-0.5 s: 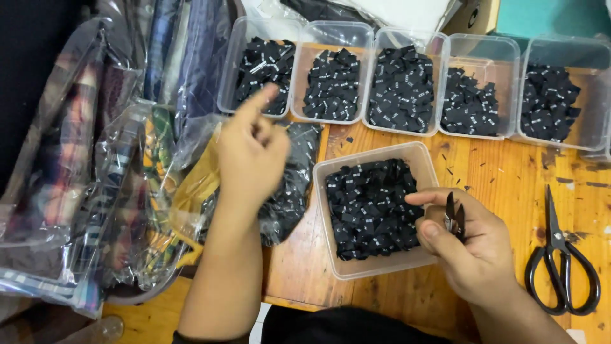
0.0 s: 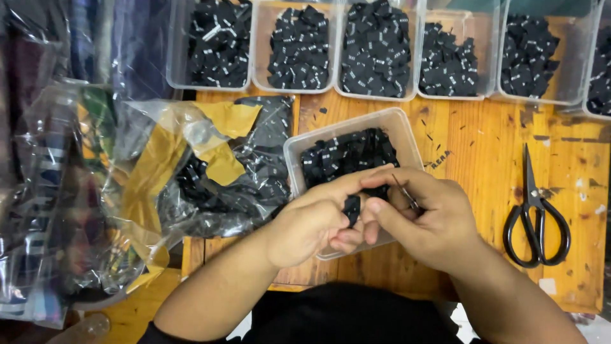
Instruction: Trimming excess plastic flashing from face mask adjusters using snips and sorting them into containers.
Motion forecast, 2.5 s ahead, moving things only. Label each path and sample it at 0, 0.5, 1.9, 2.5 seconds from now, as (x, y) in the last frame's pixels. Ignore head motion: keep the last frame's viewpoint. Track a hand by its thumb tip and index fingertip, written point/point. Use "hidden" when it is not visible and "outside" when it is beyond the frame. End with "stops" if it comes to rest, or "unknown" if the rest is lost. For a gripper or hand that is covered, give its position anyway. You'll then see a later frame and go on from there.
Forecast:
small black thread snips: (409, 199) (415, 194) (440, 185) (436, 192)
small black mask adjuster: (376, 192) (368, 198) (392, 185) (388, 190)
small bunch of black mask adjusters: (351, 208) (354, 206) (289, 205) hidden
left hand: (344, 226)/(393, 168) (356, 218)/(390, 160) (297, 156)/(302, 165) (335, 180)/(340, 189)
right hand: (372, 204)/(367, 188) (374, 202)/(375, 203) (398, 188)/(398, 186) (393, 194)/(396, 189)

